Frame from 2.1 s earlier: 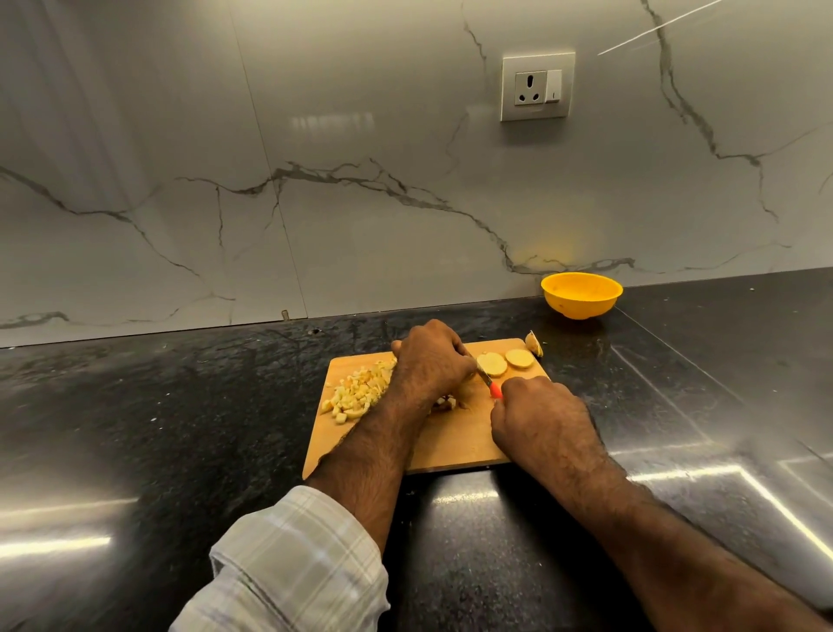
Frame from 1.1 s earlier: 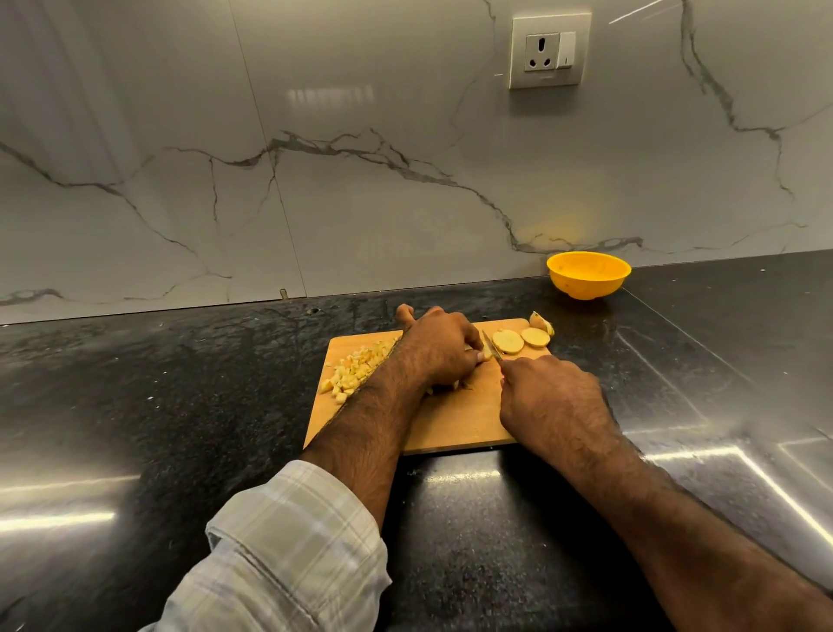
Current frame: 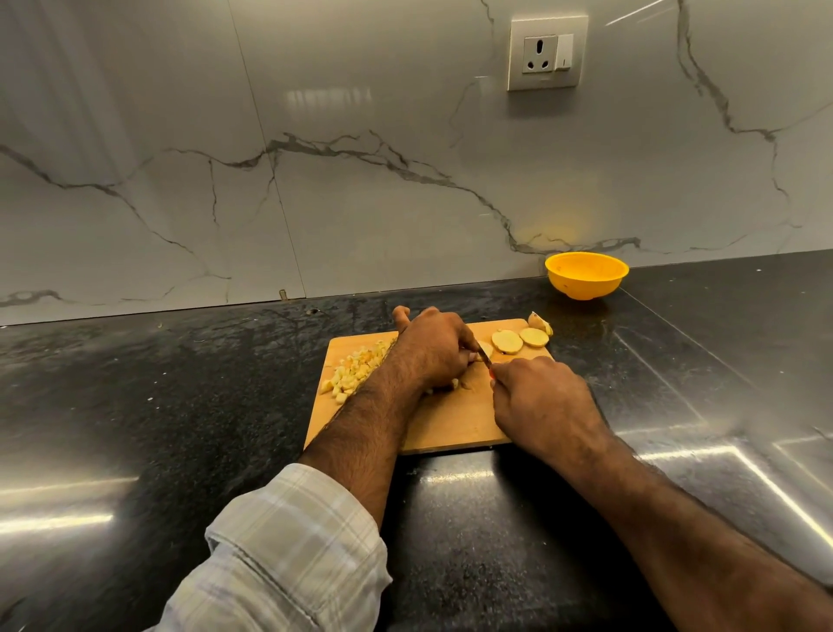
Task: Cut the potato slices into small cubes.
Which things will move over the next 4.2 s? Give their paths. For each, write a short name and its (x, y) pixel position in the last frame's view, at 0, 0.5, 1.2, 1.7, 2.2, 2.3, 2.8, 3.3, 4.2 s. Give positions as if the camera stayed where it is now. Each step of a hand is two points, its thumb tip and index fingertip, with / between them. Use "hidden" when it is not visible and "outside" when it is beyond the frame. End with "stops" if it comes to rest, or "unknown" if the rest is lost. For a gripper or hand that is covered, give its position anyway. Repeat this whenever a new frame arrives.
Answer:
small knife with red handle: (488, 364) (486, 360) (476, 359) (475, 362) (519, 345) (519, 347) (505, 361) (491, 361) (483, 360)
left hand: (474, 352)/(474, 350) (468, 352)/(465, 350) (461, 354)/(463, 353) (461, 353)/(463, 354) (500, 346)/(462, 347) (494, 350)/(469, 345) (479, 349)/(471, 344) (475, 350)/(470, 347) (460, 351)/(460, 349)
right hand: (494, 381)/(492, 376) (490, 369)/(489, 369) (484, 377)/(484, 382) (479, 377)/(478, 376) (522, 354)/(527, 344) (522, 355)/(527, 345) (499, 375)/(509, 352) (497, 387)/(497, 384) (489, 382)/(487, 376)

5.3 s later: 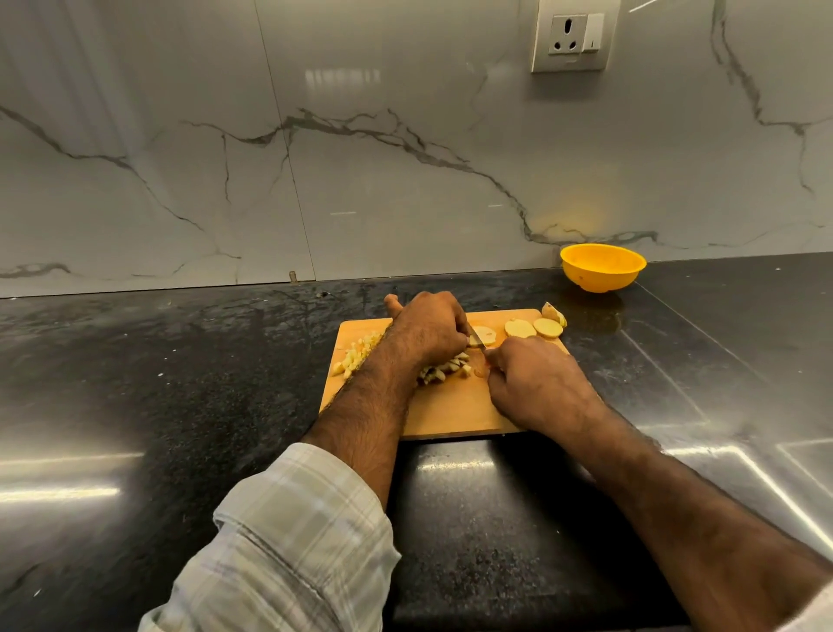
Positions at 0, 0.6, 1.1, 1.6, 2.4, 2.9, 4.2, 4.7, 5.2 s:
small knife with red handle: (483, 348) (480, 359) (487, 354) (517, 344) (512, 338) (545, 331) (527, 352) (521, 348) (518, 343)
round potato slice: (519, 328) (519, 328) (519, 328) (519, 328) (519, 328) (530, 329) (509, 332) (506, 339) (506, 339)
left hand: (463, 337)/(468, 340) (450, 322)/(456, 329) (455, 321)/(456, 323) (452, 314)/(456, 318) (465, 295)/(456, 316) (513, 337)/(515, 329) (505, 341)/(499, 328) stops
right hand: (488, 365)/(491, 365) (487, 366)/(488, 372) (490, 361)/(488, 356) (517, 347)/(519, 328) (518, 342)/(514, 331) (551, 339)/(550, 326) (528, 372)/(529, 350) (525, 376)/(519, 350) (527, 368)/(520, 346)

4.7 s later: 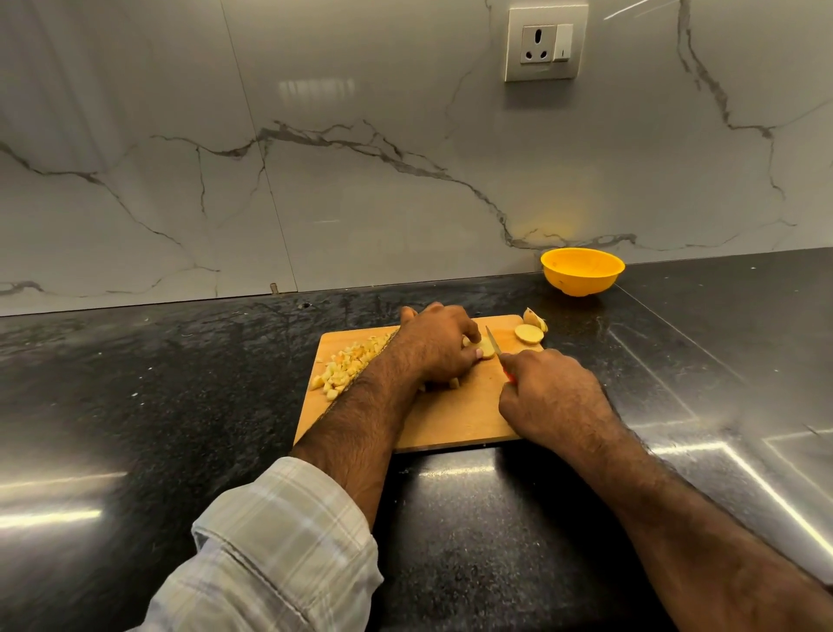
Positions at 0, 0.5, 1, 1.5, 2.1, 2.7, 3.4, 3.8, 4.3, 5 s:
small knife with red handle: (501, 357) (498, 352) (494, 356) (489, 355) (484, 357) (481, 355) (475, 355) (514, 343) (517, 355) (506, 356)
left hand: (485, 351)/(477, 338) (480, 351)/(478, 339) (478, 353)/(478, 342) (476, 351)/(472, 342) (470, 349)/(468, 345) (466, 350)/(463, 349) (464, 349)/(464, 350) (485, 340)/(466, 339) (466, 351)/(471, 330) (483, 350)/(489, 340)
right hand: (505, 385)/(500, 359) (507, 377)/(500, 354) (501, 382)/(495, 355) (494, 382)/(491, 359) (490, 382)/(486, 362) (486, 382)/(483, 367) (479, 386)/(477, 368) (514, 351)/(515, 326) (516, 367)/(518, 345) (507, 377)/(506, 355)

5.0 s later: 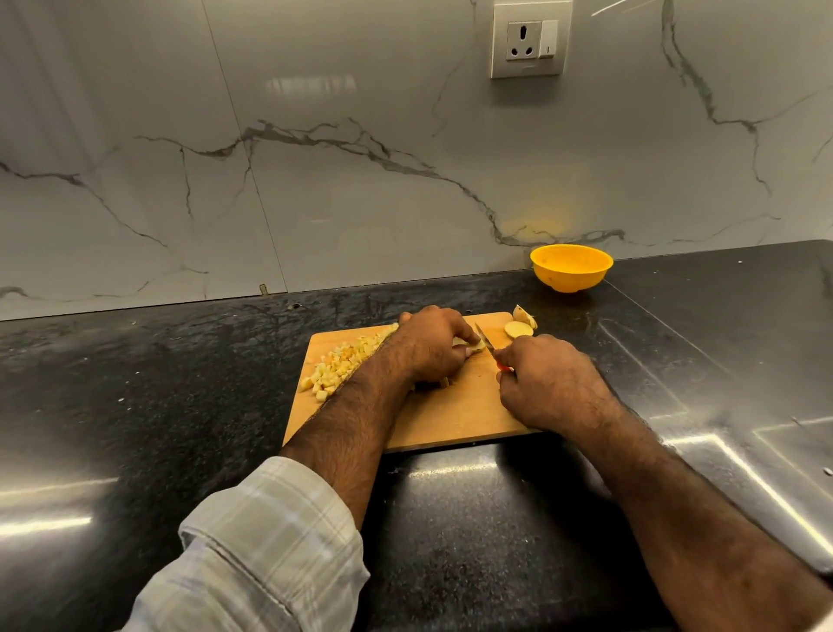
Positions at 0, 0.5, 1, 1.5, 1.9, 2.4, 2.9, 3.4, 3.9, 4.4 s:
small knife with red handle: (495, 353) (491, 357) (479, 348) (478, 354) (473, 350) (480, 353) (468, 349) (470, 354) (471, 350) (463, 354)
left hand: (473, 348)/(479, 338) (473, 347)/(473, 339) (469, 346)/(474, 340) (460, 344)/(463, 339) (460, 349)/(464, 344) (459, 346)/(454, 341) (456, 347)/(454, 344) stops
right hand: (497, 375)/(495, 352) (492, 369)/(491, 353) (484, 379)/(485, 363) (483, 376)/(480, 364) (476, 379)/(476, 355) (478, 361)/(477, 341) (473, 368)/(472, 347) (472, 377)/(471, 354) (469, 358)/(469, 339) (462, 370)/(462, 350)

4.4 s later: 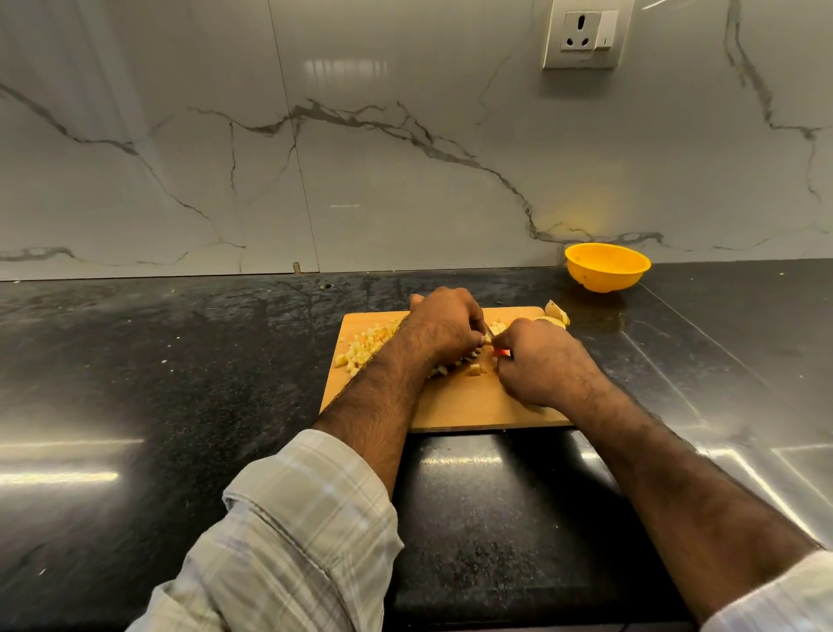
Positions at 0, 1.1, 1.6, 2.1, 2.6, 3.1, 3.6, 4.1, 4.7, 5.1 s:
small knife with red handle: (496, 343) (516, 345) (508, 349) (502, 334) (551, 299) (591, 309) (549, 338) (535, 341) (526, 340) (527, 335)
round potato slice: (551, 322) (551, 322) (551, 322) (551, 322) (551, 322) (555, 322) (517, 328) stops
left hand: (483, 334)/(480, 335) (465, 299)/(453, 310) (434, 284)/(428, 294) (437, 280)/(432, 292) (487, 300)/(477, 299) (566, 334)/(544, 314) (526, 336)/(503, 322) (511, 333)/(499, 324) stops
right hand: (495, 358)/(495, 339) (520, 356)/(518, 337) (512, 357)/(507, 337) (510, 343)/(503, 326) (563, 312)/(563, 303) (586, 325)/(604, 322) (554, 351)/(560, 335) (539, 355)/(538, 333) (533, 367)/(528, 343) (529, 353)/(527, 336)

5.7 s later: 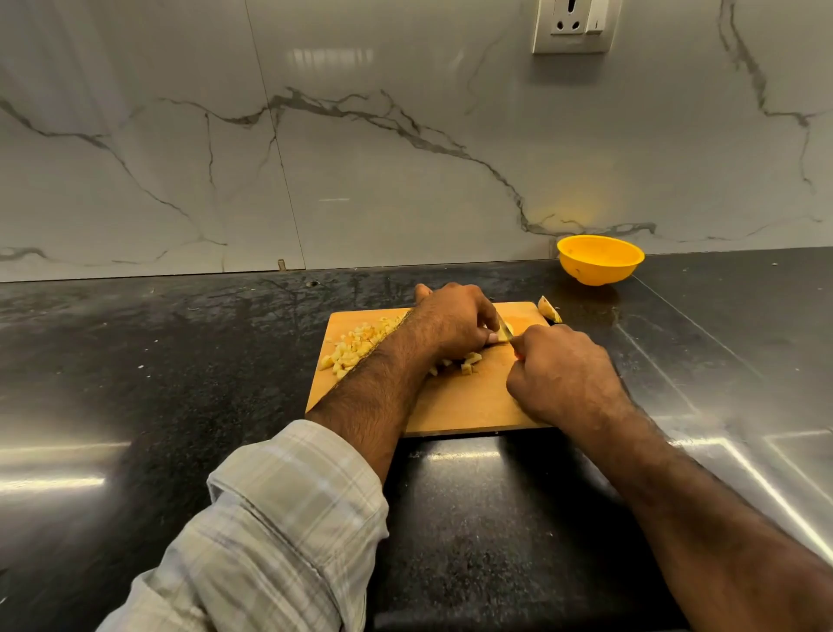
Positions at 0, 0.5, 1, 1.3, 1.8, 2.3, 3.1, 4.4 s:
small knife with red handle: (510, 337) (511, 339) (507, 342) (502, 343) (523, 326) (547, 338) (527, 341) (506, 346)
left hand: (497, 334)/(494, 327) (489, 333)/(489, 328) (488, 330)/(485, 328) (478, 329)/(480, 331) (484, 325)/(479, 326) (507, 328)/(488, 320) (501, 331)/(498, 322) (483, 334)/(484, 326)
right hand: (513, 366)/(514, 345) (515, 354)/(510, 337) (511, 356)/(508, 339) (503, 359)/(501, 338) (519, 337)/(522, 317) (543, 349)/(546, 322) (531, 357)/(528, 332) (509, 358)/(507, 344)

